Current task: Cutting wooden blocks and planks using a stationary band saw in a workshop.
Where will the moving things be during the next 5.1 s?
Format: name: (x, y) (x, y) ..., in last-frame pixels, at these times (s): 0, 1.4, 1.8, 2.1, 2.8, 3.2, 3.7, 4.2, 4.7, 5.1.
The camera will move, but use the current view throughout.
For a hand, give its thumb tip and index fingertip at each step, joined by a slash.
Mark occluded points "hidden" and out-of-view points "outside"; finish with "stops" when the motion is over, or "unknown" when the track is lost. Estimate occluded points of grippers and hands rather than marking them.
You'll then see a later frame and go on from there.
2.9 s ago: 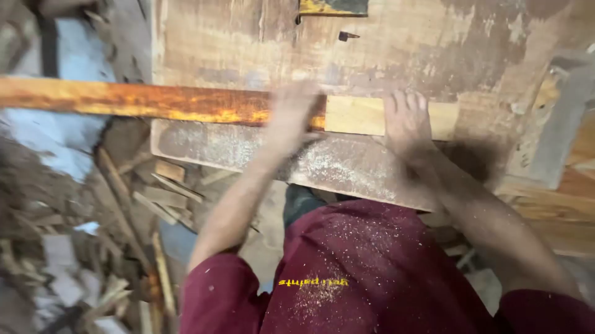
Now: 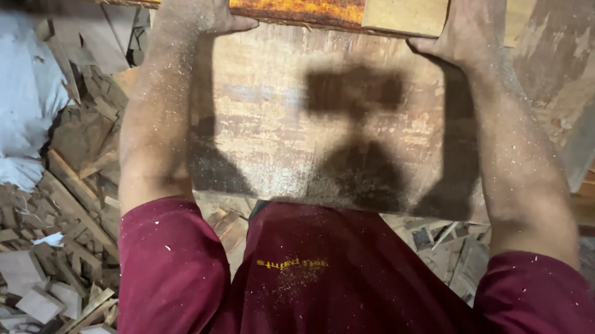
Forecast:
long orange-brown plank stack: hidden outside (162, 47) (155, 35) (245, 113) (297, 129) (360, 139) (371, 137) (255, 128) (191, 110)
pale wooden template block: hidden outside (418, 88) (392, 189) (462, 173) (459, 121) (445, 118) (449, 115) (462, 124) (450, 123)
short orange-brown cut wood piece: hidden (421, 5) (400, 104) (398, 129) (393, 183) stops

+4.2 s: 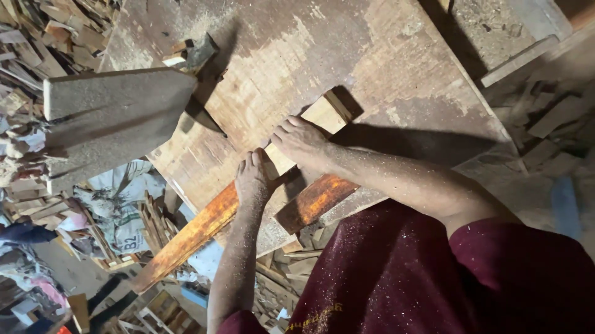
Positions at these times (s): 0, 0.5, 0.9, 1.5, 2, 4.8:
long orange-brown plank stack: (212, 218) (194, 238) (194, 236) (183, 215) (183, 213) (209, 136)
pale wooden template block: (302, 135) (300, 142) (290, 150) (261, 135) (257, 137) (231, 79)
left hand: (288, 178)/(262, 153) (271, 171)/(258, 155) (245, 219)/(205, 200) (220, 208)/(185, 189) (217, 203)/(182, 188) unknown
right hand: (287, 146)/(280, 135) (304, 171)/(269, 141) (297, 168)/(271, 142) (271, 153)/(244, 131) (266, 154)/(239, 132) (244, 96)/(219, 74)

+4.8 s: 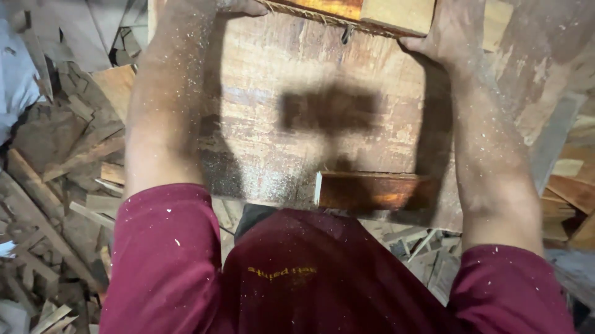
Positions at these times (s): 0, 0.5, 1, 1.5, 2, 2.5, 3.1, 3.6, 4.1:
long orange-brown plank stack: (297, 7) outside outside (136, 45) (175, 71) (270, 107) (300, 109) (289, 106) (190, 92)
pale wooden template block: (435, 16) outside outside (388, 175) (383, 185) (393, 122) (379, 107) (377, 107) (392, 117)
short orange-brown cut wood piece: hidden (403, 18) (391, 11) (372, 148) (368, 164) (381, 180) stops
right hand: (411, 41)/outside (408, 26)/outside (401, 27)/outside (360, 192)/(384, 147) (363, 202)/(382, 165) (361, 148)/(393, 96) (371, 107)/(377, 87) (367, 109)/(376, 75) (354, 136)/(378, 85)

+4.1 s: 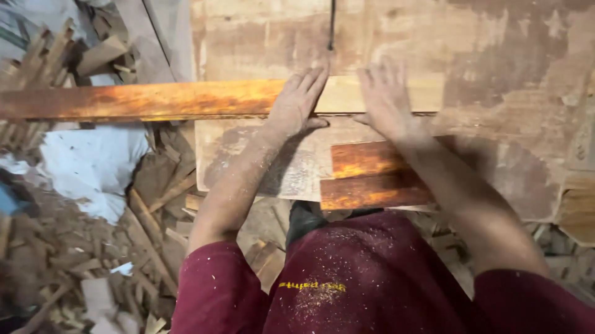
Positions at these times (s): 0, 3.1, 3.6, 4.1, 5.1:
long orange-brown plank stack: (209, 100) hidden hidden hidden (227, 91)
pale wooden template block: (379, 94) hidden hidden outside (531, 131)
short orange-brown cut wood piece: hidden hidden hidden outside (490, 148)

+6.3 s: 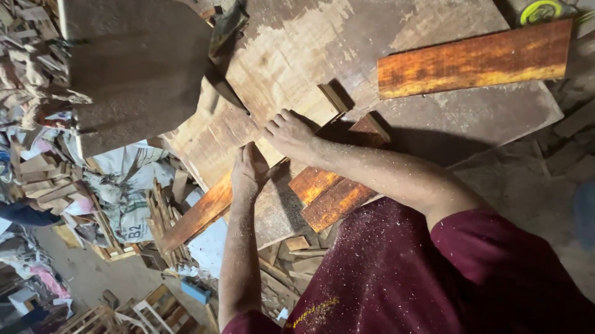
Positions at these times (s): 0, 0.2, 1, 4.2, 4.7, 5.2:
long orange-brown plank stack: (228, 190) (228, 190) (224, 195) (231, 112) hidden hidden
pale wooden template block: (294, 127) (294, 126) (292, 133) (253, 54) (261, 53) (269, 53)
right hand: (279, 136)/(268, 124) (278, 136)/(270, 126) (298, 159)/(265, 126) (269, 78)/(232, 49) unknown

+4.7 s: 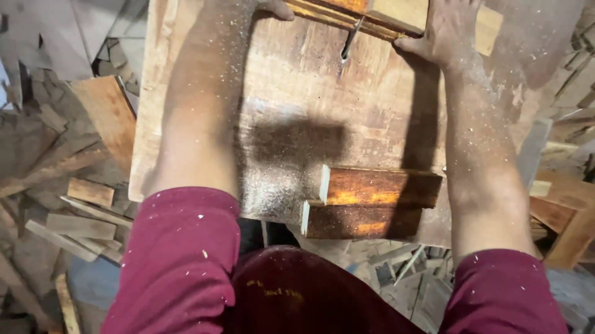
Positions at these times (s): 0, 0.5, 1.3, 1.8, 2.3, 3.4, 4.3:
long orange-brown plank stack: hidden hidden (123, 8) (171, 36) (264, 105) (326, 122) (334, 123)
pale wooden template block: (431, 28) (430, 36) (424, 38) (434, 110) (516, 160) (384, 125) (388, 124)
short orange-brown cut wood piece: hidden (393, 36) (401, 61) (412, 125) (480, 154) (507, 167) (507, 167)

